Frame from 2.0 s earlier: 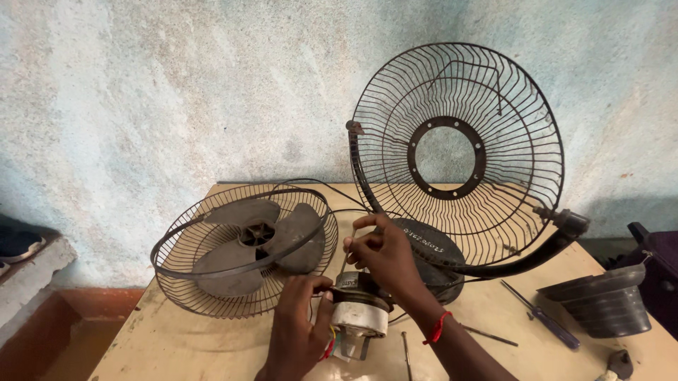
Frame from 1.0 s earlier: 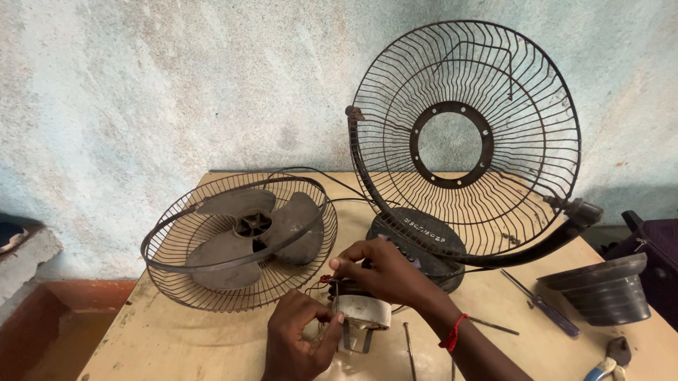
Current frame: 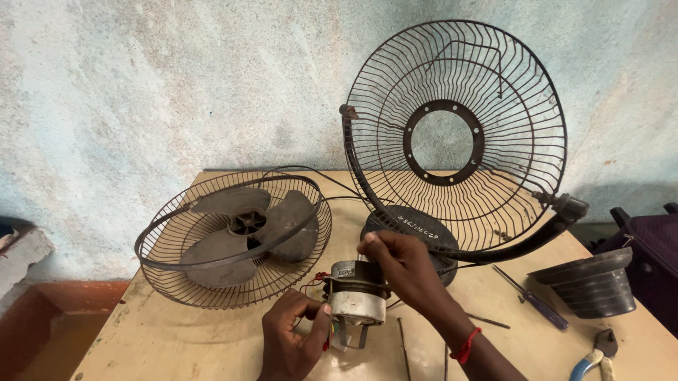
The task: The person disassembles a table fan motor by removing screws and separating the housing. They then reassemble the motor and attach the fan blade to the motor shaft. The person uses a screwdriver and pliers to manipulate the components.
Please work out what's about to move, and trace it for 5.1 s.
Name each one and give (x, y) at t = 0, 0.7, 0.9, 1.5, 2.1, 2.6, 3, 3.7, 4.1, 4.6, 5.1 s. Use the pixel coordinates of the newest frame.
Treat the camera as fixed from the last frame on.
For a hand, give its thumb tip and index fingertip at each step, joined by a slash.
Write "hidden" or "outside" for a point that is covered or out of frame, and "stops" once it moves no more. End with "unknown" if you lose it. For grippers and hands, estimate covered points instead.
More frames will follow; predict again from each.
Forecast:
long metal bolt: (404, 347) (404, 347) (405, 357) (424, 351) (398, 272) (384, 270) (390, 309) (386, 318) (387, 323) (385, 323) (391, 325)
long metal bolt: (446, 362) (446, 362) (446, 362) (446, 362) (446, 362) (446, 362) (446, 362) (446, 362) (446, 362) (518, 375) hidden
left hand: (324, 308)/(319, 316) (327, 300)/(320, 294) (328, 297)/(319, 286) (332, 279)/(319, 262) (387, 313)/(377, 280) (380, 332)/(374, 279) (377, 327)/(372, 273) (377, 317)/(373, 275) (377, 299)/(378, 278) (376, 300)/(375, 279) (367, 281)/(374, 277)
right hand: (370, 239)/(364, 257) (401, 314)/(401, 307) (399, 328)/(400, 323) (399, 320)/(399, 317) (399, 242)/(395, 233) (383, 241)/(378, 235) (383, 270)/(377, 269) (394, 277)/(382, 278) (436, 305)/(438, 308) (484, 349)/(492, 346) (428, 285)/(422, 288)

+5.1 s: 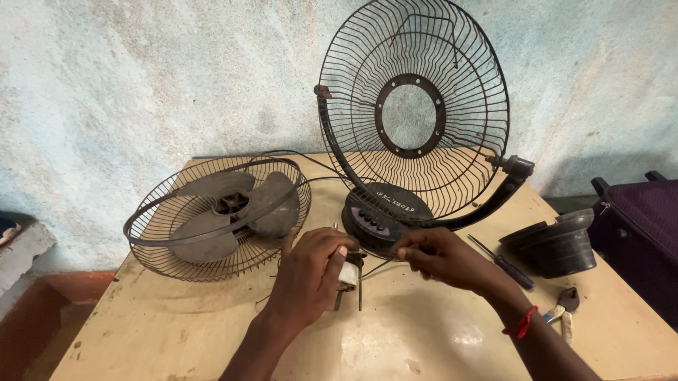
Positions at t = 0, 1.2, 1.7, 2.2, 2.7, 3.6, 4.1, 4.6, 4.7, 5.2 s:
fan motor with wires: (345, 266) (335, 266) (335, 266) (336, 269) (344, 267) (356, 266) (357, 265) (359, 265) (360, 265) (361, 270)
long metal bolt: (360, 286) (359, 289) (359, 289) (363, 293) (375, 287) (385, 299) (386, 298) (386, 303) stops
long metal bolt: hidden hidden hidden hidden (386, 247) hidden hidden (404, 261) stops
left hand: (341, 250)/(349, 247) (311, 239)/(294, 230) (314, 245)/(296, 261) (318, 251)/(313, 266) (328, 265)/(326, 254) (341, 280)/(324, 253) (356, 294)/(313, 246) (382, 306)/(337, 232) (382, 307)/(338, 231) (373, 315)/(342, 234)
right hand: (401, 254)/(398, 258) (374, 240)/(379, 261) (357, 240)/(352, 270) (357, 248)/(365, 269) (363, 260)/(360, 263) (376, 279)/(374, 243) (380, 278)/(377, 244) (382, 282)/(385, 249) (382, 283)/(385, 250) (387, 282)/(394, 268)

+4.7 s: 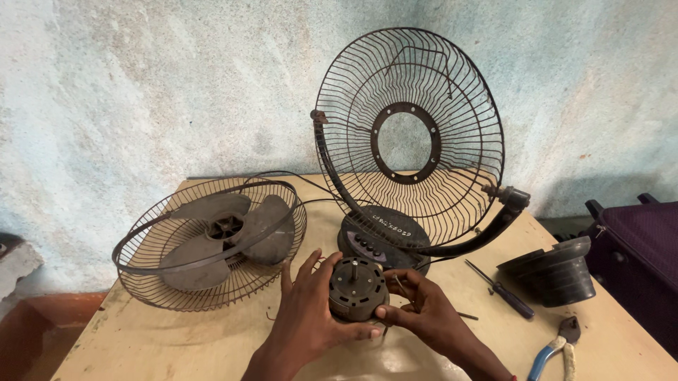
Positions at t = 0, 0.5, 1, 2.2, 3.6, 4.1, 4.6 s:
fan motor with wires: (357, 292) (358, 297) (359, 297) (355, 297) (361, 298) (369, 305) (392, 319)
long metal bolt: (402, 287) (402, 285) (408, 262) hidden hidden hidden hidden
left hand: (379, 338)/(335, 257) (370, 346)/(339, 260) (374, 345)/(339, 262) (368, 346)/(336, 260) (356, 285)/(326, 270) (307, 279)/(312, 267) (317, 299)/(328, 298)
right hand: (380, 311)/(382, 275) (384, 309)/(391, 293) (409, 266)/(397, 270) (382, 275)/(379, 256) (356, 339)/(369, 274) (382, 344)/(375, 272) (414, 351)/(399, 286)

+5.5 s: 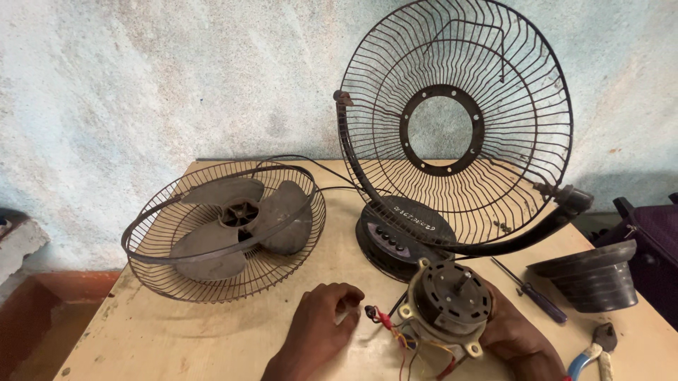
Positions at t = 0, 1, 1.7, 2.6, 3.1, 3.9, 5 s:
fan motor with wires: (445, 307) (439, 289) (421, 261) (395, 292) (392, 290) (392, 291) (386, 295)
gray three-blade fan propeller: (238, 215) (238, 215) (238, 215) (238, 215) (238, 215) (238, 215) (231, 227)
long metal bolt: hidden (449, 349) (402, 316) (426, 324) (422, 327) (420, 334) hidden
left hand: (356, 313)/(359, 299) (347, 312)/(353, 306) (301, 271)/(314, 267) (413, 335)/(362, 253) (410, 331)/(360, 255) (361, 271)/(358, 262) (238, 257)/(210, 237)
right hand: (470, 342)/(444, 277) (455, 332)/(444, 267) (413, 297)/(427, 248) (380, 325)/(422, 262) (397, 340)/(421, 265) (375, 292)/(392, 233) (372, 290)/(383, 243)

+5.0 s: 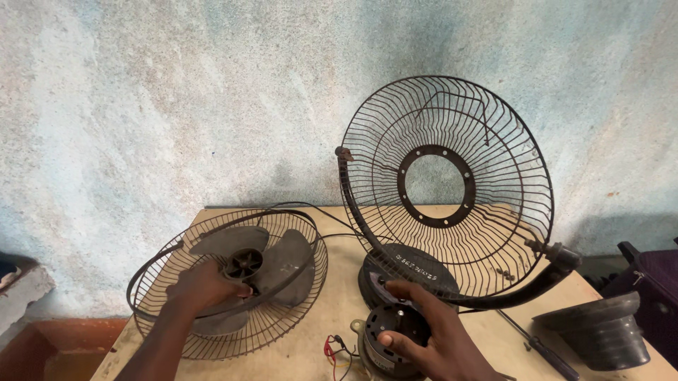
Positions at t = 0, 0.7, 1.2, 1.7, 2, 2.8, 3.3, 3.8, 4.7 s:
fan motor with wires: (395, 340) (397, 334) (398, 340) (398, 355) stops
gray three-blade fan propeller: (244, 266) (239, 220) (263, 199) (308, 239) (311, 249) (314, 249) (316, 249) (322, 264) (311, 250)
left hand: (250, 296)/(223, 274) (246, 251)/(210, 212) (277, 236)/(231, 194) (327, 271)/(281, 232) (325, 274)/(285, 246) (327, 281)/(288, 248) (332, 284)/(287, 248) (322, 281)/(289, 265) (310, 267)/(279, 262)
right hand: (381, 334)/(391, 284) (378, 334)/(389, 287) (390, 319)/(400, 275) (337, 261)/(335, 250) (315, 255)/(312, 243) (318, 256)/(320, 250) (367, 243)/(360, 234) (424, 267)/(417, 269) (440, 319)/(430, 311)

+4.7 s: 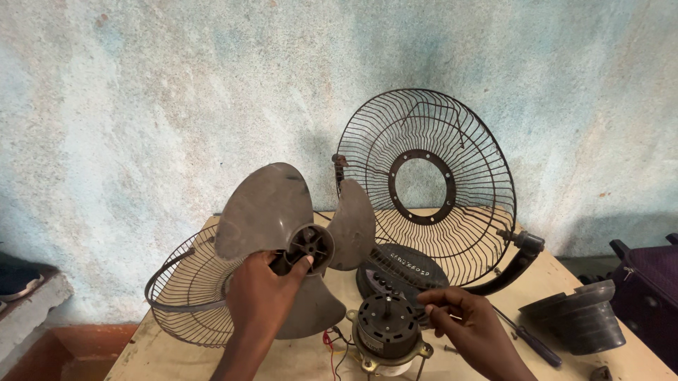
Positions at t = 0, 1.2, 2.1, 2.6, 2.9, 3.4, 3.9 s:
gray three-blade fan propeller: (309, 248) (274, 277) (266, 290) (258, 289) stops
long metal bolt: (421, 367) (421, 367) (421, 367) (425, 373) (437, 332) (453, 367) outside
left hand: (309, 263)/(280, 260) (269, 283)/(240, 282) (302, 280)/(271, 270) (418, 378)/(366, 287) (398, 377)/(367, 288) outside/(364, 290) (390, 336)/(356, 301)
right hand: (431, 311)/(422, 304) (444, 327)/(435, 322) (442, 348)/(436, 339) (422, 344)/(422, 336) (448, 313)/(444, 303) (452, 334)/(451, 329) (418, 348)/(420, 317)

